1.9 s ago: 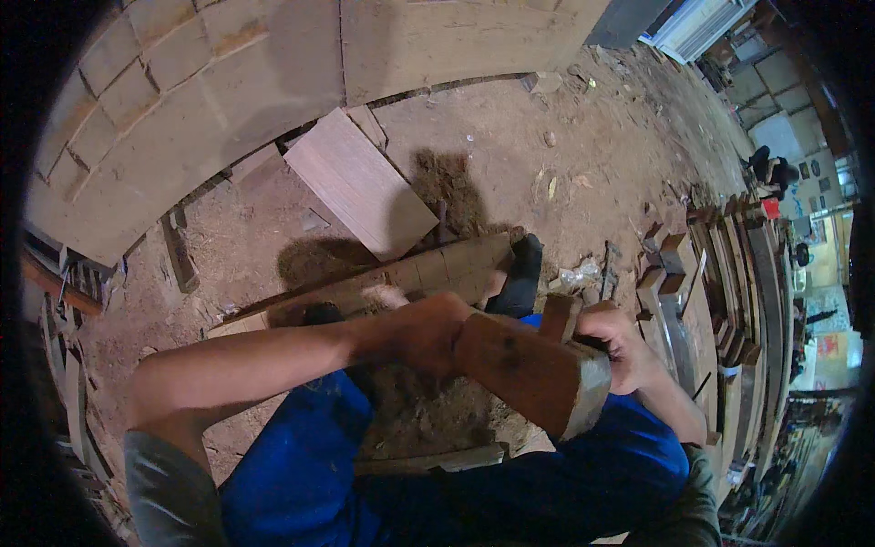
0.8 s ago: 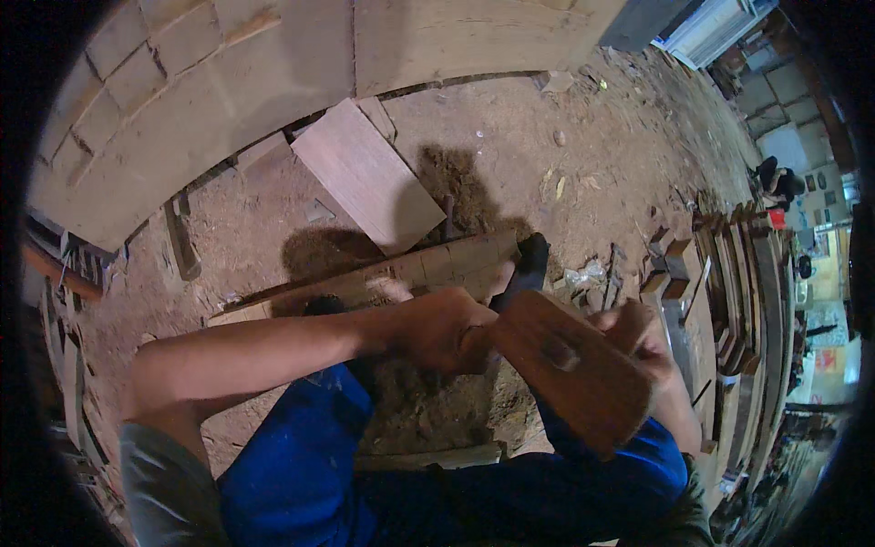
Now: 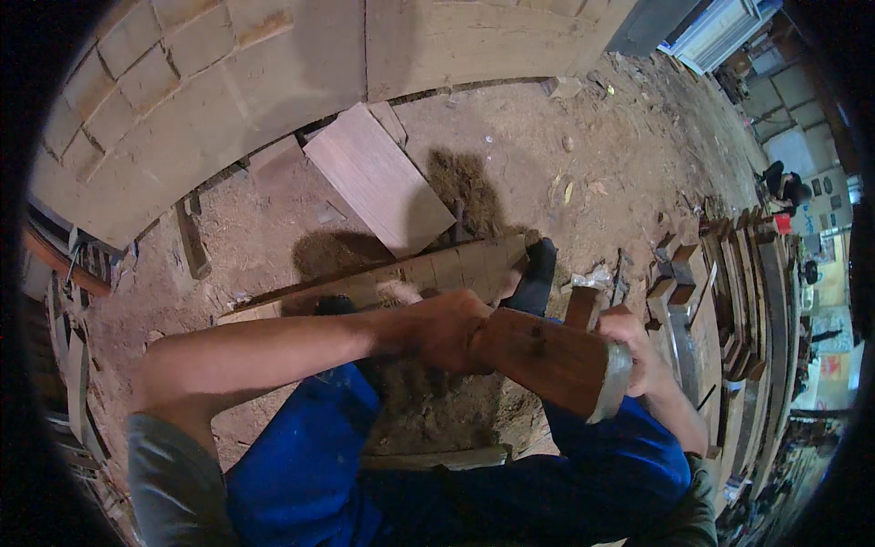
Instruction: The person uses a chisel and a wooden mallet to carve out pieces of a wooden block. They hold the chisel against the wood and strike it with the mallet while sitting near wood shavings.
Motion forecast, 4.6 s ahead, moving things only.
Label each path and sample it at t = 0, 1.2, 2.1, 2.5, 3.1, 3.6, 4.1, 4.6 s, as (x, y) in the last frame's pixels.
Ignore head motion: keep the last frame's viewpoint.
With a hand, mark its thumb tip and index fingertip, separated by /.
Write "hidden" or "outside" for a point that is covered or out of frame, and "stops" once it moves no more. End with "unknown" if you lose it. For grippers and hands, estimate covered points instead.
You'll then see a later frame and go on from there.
wooden mallet: (554, 362) (640, 415) (551, 386) (563, 390) (591, 400) (639, 342) (628, 361) (560, 383)
wood-handled chisel: hidden (502, 350) (466, 344) (479, 350) (498, 358) (498, 352) (498, 351) hidden
right hand: (591, 372)/(584, 349) (611, 391)/(609, 380) (582, 372)/(571, 354) (595, 387)/(585, 368) (608, 382)/(596, 373) (612, 374)/(604, 358) (576, 378)/(577, 367) (602, 387)/(591, 369)

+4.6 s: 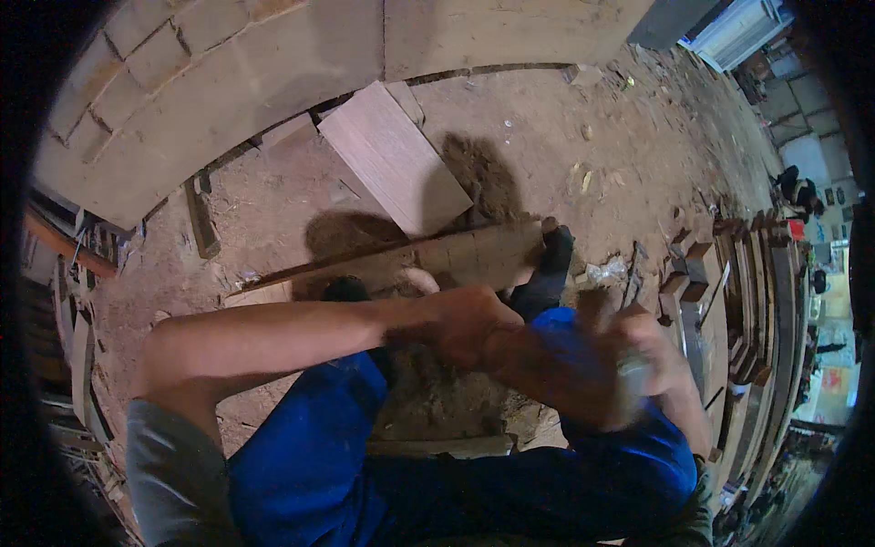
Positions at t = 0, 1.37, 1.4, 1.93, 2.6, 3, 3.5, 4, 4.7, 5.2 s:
wooden mallet: (567, 372) (594, 353) (612, 362) (596, 371) (608, 389) (565, 369) (633, 349) (561, 358) (671, 280) (624, 268)
wood-handled chisel: hidden (491, 334) (497, 336) (506, 343) (515, 345) (478, 341) (488, 318) (475, 322) (527, 286) (522, 282)
left hand: (504, 355)/(500, 343) (505, 345)/(494, 338) (505, 344)/(493, 336) (505, 360)/(506, 349) (512, 359)/(524, 347) (479, 351)/(486, 336) (491, 336)/(494, 315) (493, 330)/(490, 320) (529, 315)/(529, 301) (521, 315)/(518, 302)
right hand: (610, 377)/(599, 359) (632, 346)/(634, 343) (638, 347)/(641, 345) (608, 365)/(608, 354) (634, 370)/(629, 357) (596, 370)/(588, 346) (621, 363)/(614, 346) (606, 351)/(607, 350) (646, 309)/(640, 306) (651, 287)/(639, 284)

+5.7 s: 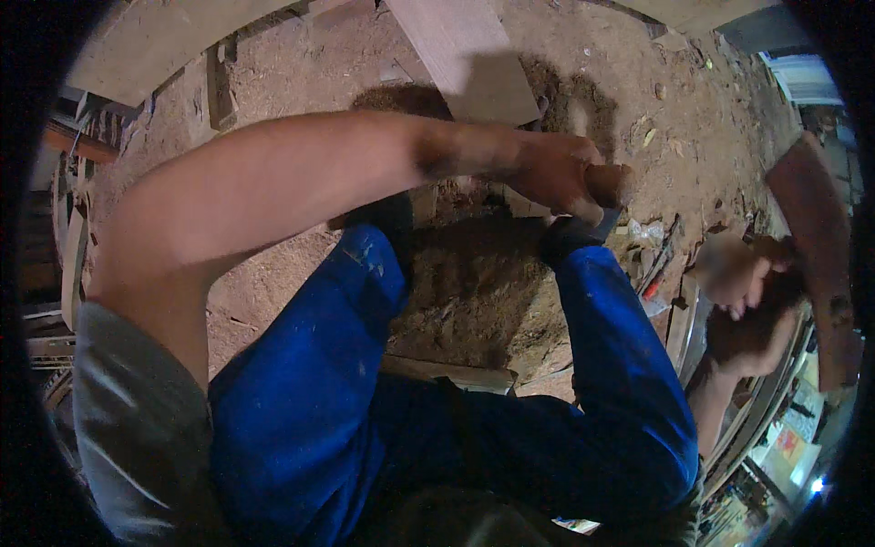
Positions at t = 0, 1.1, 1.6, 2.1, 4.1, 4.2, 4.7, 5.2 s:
wooden mallet: (818, 253) (758, 161) (708, 142) (757, 37) hidden hidden (659, 33) (660, 14)
wood-handled chisel: (596, 183) (584, 150) (584, 139) (572, 127) (572, 124) (558, 120) (553, 117) (560, 112)
left hand: (593, 222)/(593, 208) (601, 188)/(578, 181) (608, 179)/(586, 177) (601, 158)/(583, 160) (598, 149)/(576, 151) (604, 152)/(580, 152) (603, 144)/(582, 147) (600, 132)/(579, 139)
right hand: (798, 276)/(761, 255) (760, 193)/(716, 197) (745, 178)/(703, 194) (786, 87)/(739, 91) unknown

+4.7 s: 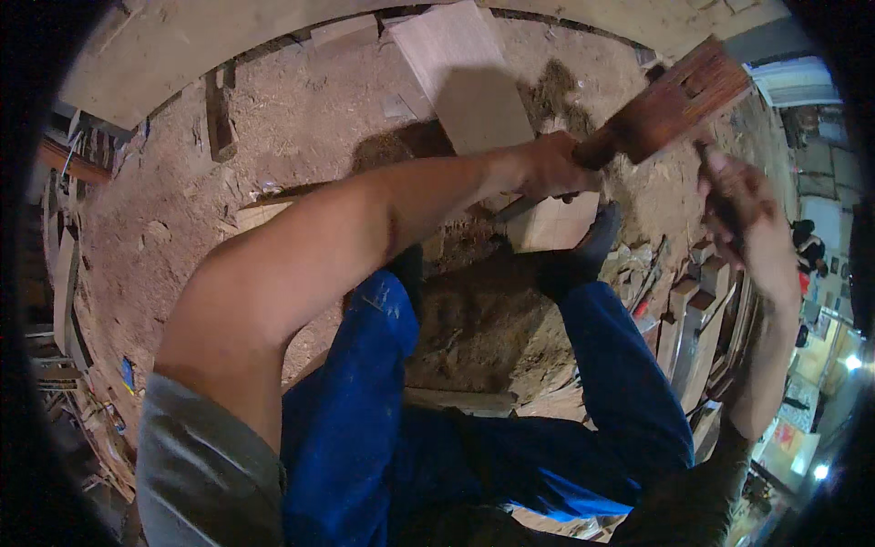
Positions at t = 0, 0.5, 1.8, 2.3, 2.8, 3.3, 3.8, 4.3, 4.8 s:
wooden mallet: (678, 100) (681, 80) (674, 99) (741, 36) (729, 41) (656, 81) (628, 81) (601, 83) (610, 87)
wood-handled chisel: (567, 165) (572, 158) (565, 160) (565, 155) (530, 139) (553, 154) (549, 153) (549, 158) (560, 168)
left hand: (613, 193)/(592, 194) (611, 181)/(590, 185) (608, 176)/(586, 183) (602, 173)/(583, 178) (565, 136)/(554, 154) (583, 160)/(569, 168) stops
right hand: (731, 156)/(719, 190) (720, 134)/(708, 176) (727, 141)/(712, 162) (789, 90)/(763, 82) (771, 105)/(748, 115) (710, 135)/(703, 172) (804, 100)/(782, 108) (722, 101)/(709, 116) (716, 117)/(703, 140)

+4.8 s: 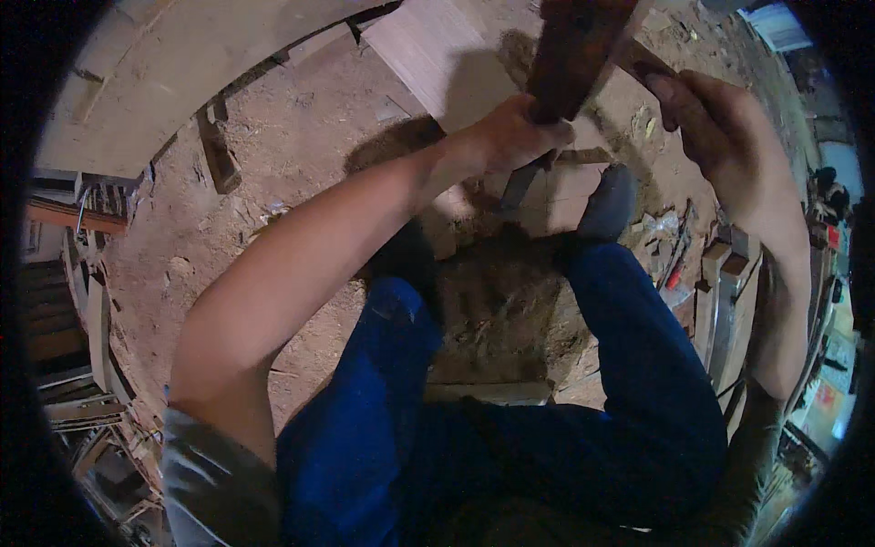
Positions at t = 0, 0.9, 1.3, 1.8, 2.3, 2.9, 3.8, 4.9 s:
wooden mallet: (581, 48) (554, 21) (562, 6) outside (598, 48) (625, 42) outside (588, 135)
wood-handled chisel: (533, 150) (550, 135) (569, 130) (582, 129) (598, 150) (642, 183) (665, 158) (622, 151)
left hand: (580, 137)/(564, 145) (565, 133)/(551, 147) (563, 131)/(547, 142) (569, 136)/(551, 147) (567, 133)/(553, 140) (566, 133)/(557, 131) (442, 205)/(450, 184) (490, 128)/(478, 123)
right hand: (706, 60)/(699, 89) (712, 54)/(682, 59) (684, 59)/(665, 47) (686, 67)/(679, 82) (681, 49)/(682, 97) (698, 98)/(689, 114) (702, 50)/(683, 24) (612, 180)/(600, 179)

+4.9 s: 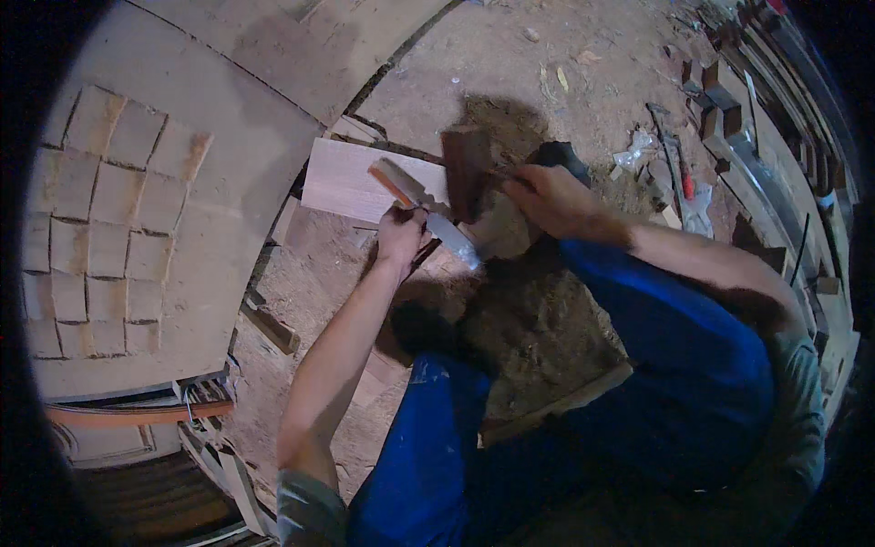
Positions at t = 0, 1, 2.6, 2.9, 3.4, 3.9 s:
wooden mallet: (466, 171) (506, 208) (503, 205) (511, 203) (518, 195) (521, 202)
wood-handled chisel: (421, 208) (583, 169) (583, 176) (617, 149) (450, 220) (427, 237)
left hand: (423, 210)/(417, 210) (447, 248)/(441, 234) (433, 235)/(427, 217) (439, 236)/(431, 216) (459, 253)/(455, 243) (475, 248)/(463, 224)
right hand: (505, 188)/(508, 190) (542, 234)/(542, 225) (541, 230)/(536, 220) (550, 224)/(546, 215) (563, 218)/(546, 206) (557, 218)/(551, 212)

